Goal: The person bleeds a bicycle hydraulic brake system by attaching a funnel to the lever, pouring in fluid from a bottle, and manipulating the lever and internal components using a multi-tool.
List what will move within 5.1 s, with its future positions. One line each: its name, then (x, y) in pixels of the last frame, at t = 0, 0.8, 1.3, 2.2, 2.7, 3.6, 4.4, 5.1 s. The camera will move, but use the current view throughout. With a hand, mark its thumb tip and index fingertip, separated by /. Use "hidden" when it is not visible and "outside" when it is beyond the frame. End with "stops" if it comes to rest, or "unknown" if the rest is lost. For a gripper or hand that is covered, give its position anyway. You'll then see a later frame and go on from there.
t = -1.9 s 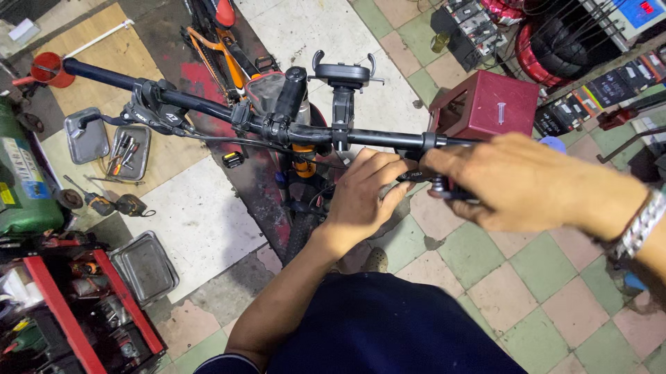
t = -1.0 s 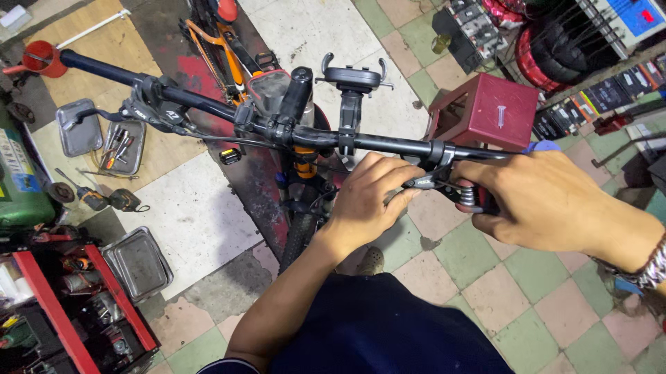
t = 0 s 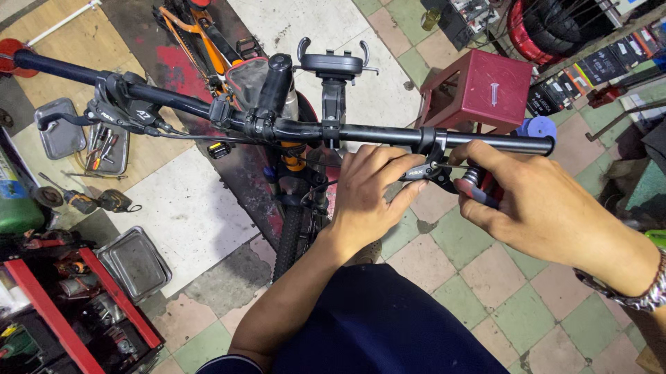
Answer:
red and grey folding multi-tool: (478, 186) (454, 192) (549, 89) (542, 208) (546, 218) (534, 241) stops
orange and black bicycle: (262, 127) (262, 127) (262, 127) (292, 131) (308, 136) (317, 138) (309, 138) (313, 141)
left hand: (423, 188)/(421, 160) (407, 188)/(408, 164) (427, 190)/(426, 160) (451, 156)/(445, 155) (459, 173)/(467, 162) (469, 174)/(465, 166) (474, 164)/(458, 159) (474, 180)/(465, 167)
right hand: (459, 206)/(459, 156) (451, 215)/(440, 154) (479, 175)/(444, 151) (573, 168)/(553, 143) (577, 172)/(541, 155) (530, 204)/(524, 182) (532, 208)/(527, 184) (532, 206)/(529, 180)

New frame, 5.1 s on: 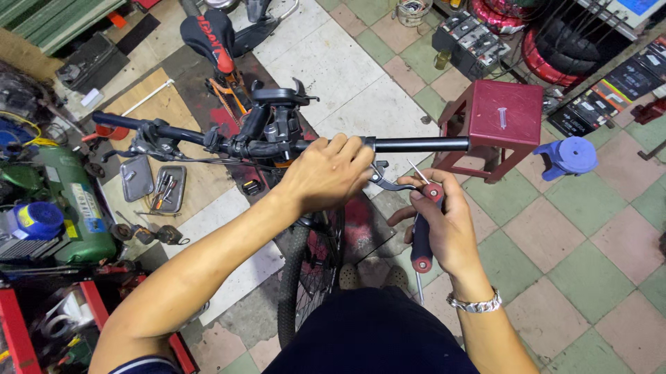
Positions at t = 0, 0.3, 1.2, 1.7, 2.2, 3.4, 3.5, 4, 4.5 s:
red and grey folding multi-tool: (425, 229) (424, 228) (423, 231) (423, 229) (422, 230) (572, 112) (567, 102) (531, 98) (537, 93)
left hand: (368, 174)/(358, 164) (375, 167)/(363, 159) (364, 173)/(363, 163) (370, 169)/(362, 163) (377, 168)/(355, 165) (529, 101)/(527, 100) (541, 71)/(540, 71) (508, 95)/(503, 86) (533, 83)/(516, 92)
right hand: (416, 194)/(418, 175) (416, 195)/(417, 177) (413, 198)/(416, 178) (411, 196)/(415, 177) (411, 197)/(416, 178) (575, 80)/(565, 89) (561, 73)/(553, 84) (520, 85)/(528, 85) (527, 77)/(537, 75)

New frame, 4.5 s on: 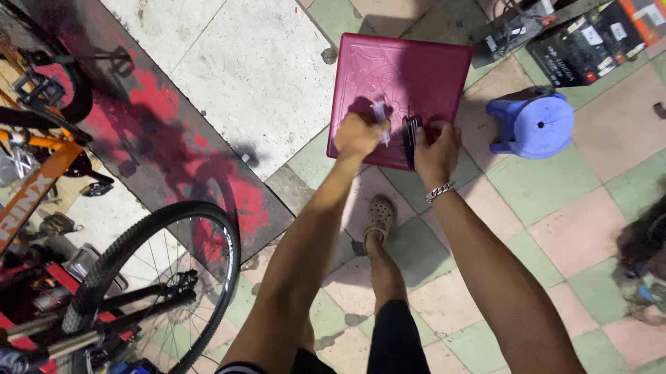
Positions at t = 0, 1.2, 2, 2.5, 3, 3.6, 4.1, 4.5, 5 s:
red and grey folding multi-tool: (413, 140) (394, 158) stops
clear plastic syringe funnel: (382, 121) outside outside outside outside outside outside outside outside
left hand: (417, 101)/(390, 109) outside outside outside outside outside outside outside outside
right hand: (403, 86)/(431, 77) outside outside outside outside outside outside outside outside

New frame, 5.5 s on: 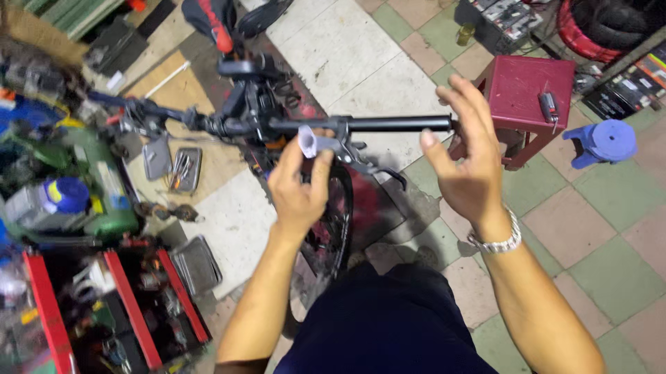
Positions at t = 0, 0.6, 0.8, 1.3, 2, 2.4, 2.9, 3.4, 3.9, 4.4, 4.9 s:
clear plastic syringe funnel: (314, 142) (321, 139) (291, 137) (294, 132) (316, 136) (319, 136) (314, 132) hidden hidden hidden hidden
orange and black bicycle: (229, 125) (210, 118) (206, 116) (206, 117) (205, 119) (209, 120) (206, 117) (253, 105) stops
left hand: (326, 151)/(317, 133) (316, 141)/(291, 131) (289, 139)/(268, 130) (286, 132)/(284, 133) (318, 140)/(295, 132) (316, 145)/(297, 132) (316, 155)/(283, 138) (533, 150)/(530, 147) outside outside outside
right hand: (426, 135)/(441, 90) (432, 131)/(421, 106) (431, 130)/(420, 106) (429, 125)/(418, 103) (425, 124)/(419, 103) (428, 121)/(422, 104) (426, 130)/(425, 92) (574, 97)/(592, 62) outside outside outside

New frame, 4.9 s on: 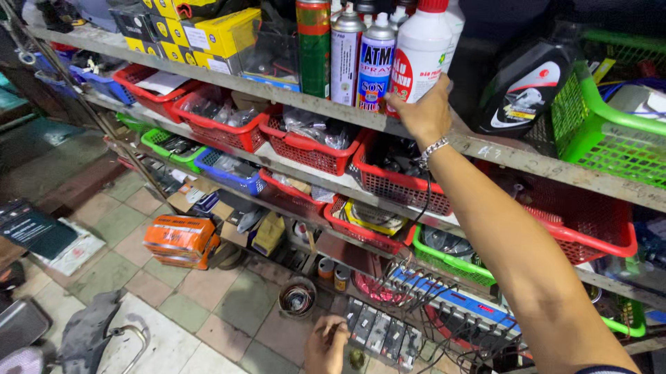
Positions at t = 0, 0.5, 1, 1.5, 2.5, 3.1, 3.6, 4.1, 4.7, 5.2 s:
white brake fluid bottle with red label: (420, 57) (532, 225) outside hidden hidden hidden hidden hidden hidden hidden
red bottle cap: (433, 4) (592, 129) outside hidden hidden hidden hidden hidden hidden hidden
left hand: (347, 313)/(347, 311) (358, 351)/(347, 327) outside unknown
right hand: (389, 96)/(437, 73) (474, 265)/(478, 222) outside outside unknown

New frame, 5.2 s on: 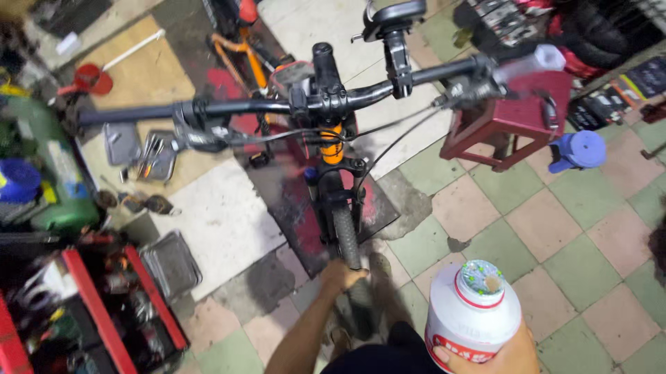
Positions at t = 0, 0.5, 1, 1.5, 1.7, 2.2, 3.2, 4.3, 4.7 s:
clear plastic syringe funnel: (531, 64) (531, 64) (531, 64) (531, 64) (531, 64) outside outside outside outside
white brake fluid bottle with red label: (473, 317) (603, 285) (652, 157) (587, 8) outside outside outside outside outside
red bottle cap: hidden hidden hidden (442, 95) outside hidden hidden hidden hidden
orange and black bicycle: (330, 104) (340, 83) (337, 84) (377, 65) stops
left hand: (376, 269)/(348, 266) (441, 210)/(402, 226) (446, 187)/(430, 212) (451, 78)/(439, 78) outside outside outside stops
right hand: (441, 354)/(469, 291) (568, 310)/(600, 252) (627, 200)/(651, 135) (584, 46)/outside (550, 10)/outside (511, 4)/outside outside outside outside

